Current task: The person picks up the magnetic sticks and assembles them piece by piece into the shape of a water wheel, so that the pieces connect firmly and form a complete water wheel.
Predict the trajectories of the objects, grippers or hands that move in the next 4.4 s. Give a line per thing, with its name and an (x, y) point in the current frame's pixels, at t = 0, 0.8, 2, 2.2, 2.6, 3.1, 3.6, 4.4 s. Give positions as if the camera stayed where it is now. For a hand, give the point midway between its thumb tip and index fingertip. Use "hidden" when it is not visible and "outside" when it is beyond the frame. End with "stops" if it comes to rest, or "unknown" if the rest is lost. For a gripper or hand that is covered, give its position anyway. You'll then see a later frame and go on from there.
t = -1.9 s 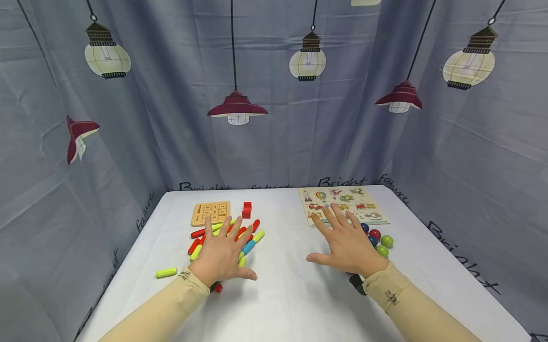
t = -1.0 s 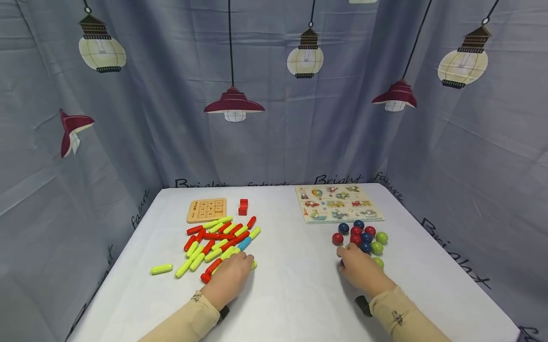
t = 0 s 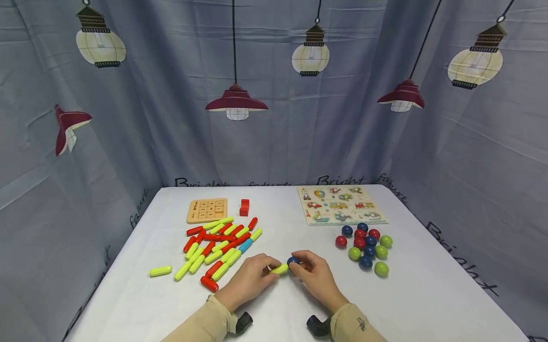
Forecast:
yellow magnetic stick: (280, 269) (285, 279) (286, 281) (287, 283) (289, 285) (304, 285) (305, 287) hidden
yellow magnetic stick: hidden hidden hidden (268, 263) (274, 264) (282, 277) (282, 279) (283, 284)
light blue magnetic stick: (246, 245) (246, 245) (246, 245) (246, 245) (246, 245) (247, 246) (256, 254) (274, 269)
yellow magnetic stick: (256, 235) (256, 235) (256, 235) (256, 235) (256, 235) (256, 235) (250, 242) (244, 243)
left hand: (286, 274) (242, 258) (247, 254) (277, 261) (281, 267) (257, 254) (254, 259) (282, 272)

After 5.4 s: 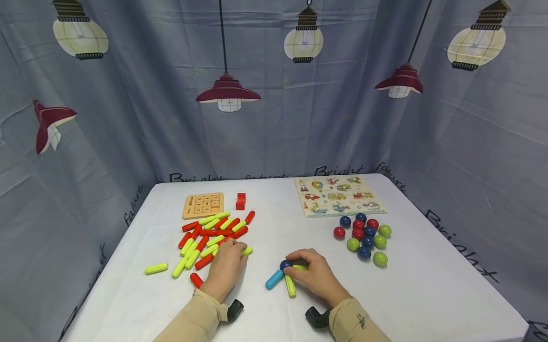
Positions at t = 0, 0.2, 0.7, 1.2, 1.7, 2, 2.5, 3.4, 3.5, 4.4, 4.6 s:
yellow magnetic stick: (300, 268) (299, 268) (299, 267) (299, 266) (298, 266) (296, 265) (295, 264) (296, 264) (296, 264) (285, 254) (284, 254)
yellow magnetic stick: (290, 285) (292, 286) (293, 286) (295, 285) (297, 285) (297, 287) hidden hidden hidden (299, 269) (299, 268)
light blue magnetic stick: (275, 279) (276, 282) (277, 284) (278, 284) (280, 287) (281, 289) (286, 289) (287, 290) (287, 291) (294, 286) (295, 286)
yellow magnetic stick: (247, 251) (264, 259) (271, 268) (269, 270) (270, 275) (269, 277) (272, 281) (273, 281) (273, 281) (280, 288) (279, 288)
yellow magnetic stick: (219, 251) (219, 251) (219, 251) (228, 250) (233, 245) (264, 262) (269, 267) (270, 268) (270, 268) (269, 279) (268, 279)
left hand: (253, 255) (269, 261) (273, 263) (230, 249) (237, 248) (271, 266) (252, 247) (234, 247) (235, 245) (275, 264) (278, 267)

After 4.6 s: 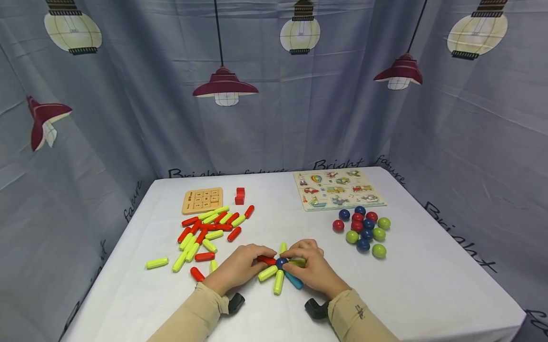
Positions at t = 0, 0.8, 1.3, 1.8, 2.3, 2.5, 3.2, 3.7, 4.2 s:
yellow magnetic stick: (283, 249) hidden hidden hidden hidden hidden (292, 262) (294, 256) (293, 256)
yellow magnetic stick: (298, 262) (298, 261) (297, 260) (293, 253) (297, 255) (295, 259) (285, 276) stops
light blue magnetic stick: (294, 280) (293, 278) (292, 278) (291, 273) (291, 275) (288, 278) (266, 276) stops
red magnetic stick: (267, 260) hidden hidden hidden hidden hidden (278, 242) hidden hidden
green magnetic ball: (352, 237) (352, 237) (348, 238) (305, 250) (307, 250) (308, 257) (294, 292) stops
dark blue magnetic ball: (363, 246) (363, 246) (363, 246) (363, 246) (363, 246) (356, 245) (332, 242) (310, 251) (305, 252)
left hand: (277, 261) (299, 266) (299, 264) (296, 258) (297, 260) (295, 260) (289, 264) (295, 262) (292, 259)
right hand: (287, 261) (316, 248) (348, 235) (311, 247) (318, 241) (351, 233) (336, 240) (316, 246) (323, 240)

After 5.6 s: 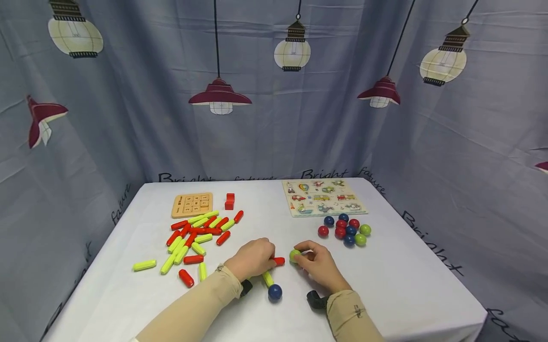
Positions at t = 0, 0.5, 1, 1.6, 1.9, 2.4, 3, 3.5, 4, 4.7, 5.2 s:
yellow magnetic stick: (268, 278) (269, 277) (267, 278) (257, 278) (260, 277) (260, 277) (261, 278) (259, 277) (256, 273) hidden hidden
yellow magnetic stick: hidden (273, 247) (271, 251) (271, 249) hidden hidden hidden (275, 250) (280, 253) (287, 262) (289, 258)
yellow magnetic stick: hidden hidden hidden (276, 260) (282, 259) (282, 260) (283, 256) (281, 259) (283, 265) (280, 273) (282, 272)
red magnetic stick: (278, 261) (279, 258) (278, 261) (274, 270) (279, 271) (278, 271) (279, 271) (278, 271) (276, 275) (267, 278) (270, 276)
dark blue magnetic ball: (275, 293) (275, 292) (272, 293) (251, 294) (255, 292) (253, 293) (256, 294) (253, 292) (243, 284) hidden hidden
green magnetic ball: (295, 256) (295, 255) (291, 260) (289, 278) (293, 279) (292, 279) (294, 278) (292, 281) (285, 289) (267, 294) (270, 293)
red magnetic ball: (323, 232) (323, 232) (323, 232) (319, 235) (299, 249) (297, 251) (293, 251) (295, 256) (297, 267) (291, 283) (294, 282)
dark blue magnetic ball: (348, 240) (348, 240) (348, 240) (348, 240) (348, 240) (348, 240) (348, 240) (347, 239) (312, 247) (303, 252) (299, 256)
right hand: (300, 253) (297, 256) (301, 250) (321, 235) (303, 248) (302, 252) (303, 247) (351, 239) (317, 245) (309, 251) (313, 243)

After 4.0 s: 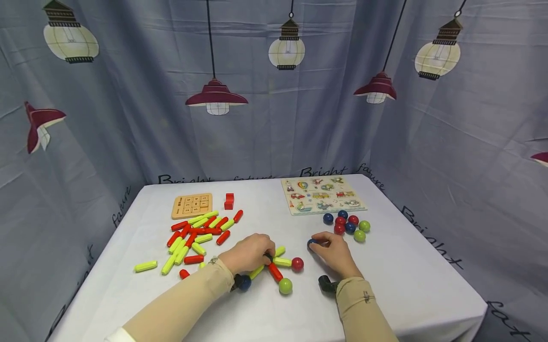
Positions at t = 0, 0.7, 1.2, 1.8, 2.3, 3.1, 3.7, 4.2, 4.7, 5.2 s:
yellow magnetic stick: (256, 272) hidden hidden hidden hidden hidden (256, 252) stops
light blue magnetic stick: hidden hidden (283, 247) (280, 252) (282, 263) (285, 258) (282, 259) (282, 259) hidden hidden
yellow magnetic stick: (280, 251) (287, 259) (288, 256) (283, 263) (277, 274) (279, 273) stops
yellow magnetic stick: (283, 262) (280, 271) (282, 270) (274, 273) (265, 279) stops
red magnetic stick: (276, 273) (267, 275) (270, 274) (261, 273) (251, 275) (252, 274) (256, 270) stops
green magnetic ball: hidden (256, 236) (257, 235) (263, 233) (277, 239) stops
dark blue magnetic ball: (244, 282) hidden hidden hidden hidden (244, 243) stops
green magnetic ball: (285, 286) (267, 292) (270, 290) (255, 289) hidden hidden (242, 280) stops
red magnetic ball: (297, 264) (291, 280) (294, 279) (283, 287) (264, 295) (268, 294) stops
dark blue magnetic ball: (312, 244) (303, 250) (299, 253) (297, 265) (289, 285) (292, 283) (291, 284) (291, 284) hidden hidden
green magnetic ball: (360, 236) (360, 236) (360, 236) (356, 235) (312, 239) (297, 255) hidden hidden hidden hidden
yellow magnetic stick: (203, 266) (203, 266) (203, 266) (203, 266) (203, 266) (203, 266) (203, 266) (203, 266) (218, 261) (242, 258)
left hand: (276, 263) (286, 261) (287, 258) (276, 263) (280, 263) (285, 254) (213, 255) (209, 255) (222, 270) (247, 264)
right hand: (316, 242) (308, 248) (313, 241) (364, 234) (318, 237) (300, 252) (282, 242) (267, 242) (267, 260) (268, 260)

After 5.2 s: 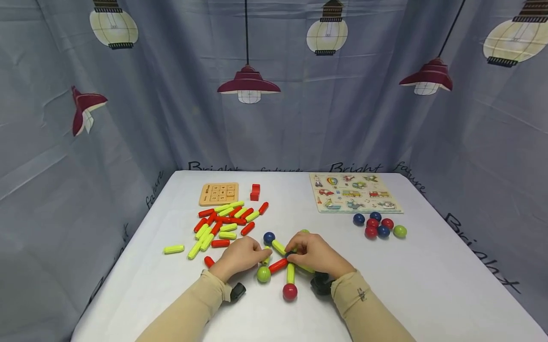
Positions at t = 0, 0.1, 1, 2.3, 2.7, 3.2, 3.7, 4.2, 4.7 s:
light blue magnetic stick: hidden hidden hidden hidden (307, 258) (304, 252) (304, 251) (304, 251) (301, 246)
yellow magnetic stick: (306, 269) (306, 269) (305, 267) (304, 267) (305, 267) (305, 262) (305, 262) (305, 264) (305, 257)
green magnetic ball: (304, 233) (304, 233) (303, 232) hidden (304, 236) (298, 232) (298, 232) (298, 232) (290, 229)
dark blue magnetic ball: (269, 238) (269, 238) (266, 239) (261, 245) (261, 245) (256, 247) (258, 248) (258, 248) (257, 252)
green magnetic ball: (264, 275) (264, 275) (264, 275) (263, 277) (264, 277) (268, 281) (268, 281) (268, 281) (276, 283)
red magnetic ball: (290, 292) (290, 292) (290, 291) (288, 291) (287, 292) (294, 291) (295, 291) (294, 291) (303, 285)
dark blue magnetic ball: hidden hidden hidden hidden (321, 275) (321, 266) (321, 265) (320, 270) (321, 261)
green magnetic ball: hidden hidden hidden hidden (321, 256) (317, 248) (318, 247) (317, 247) (313, 240)
yellow magnetic stick: (266, 256) (266, 257) (267, 255) (260, 260) (262, 261) (263, 266) (264, 266) (263, 266) (268, 270)
left hand: (270, 259) (269, 260) (277, 245) (273, 250) (273, 247) (271, 248) (274, 250) (274, 250) (272, 255)
right hand: (291, 258) (291, 257) (291, 257) (290, 258) (324, 248) (321, 247) (320, 248) (319, 248) (324, 247)

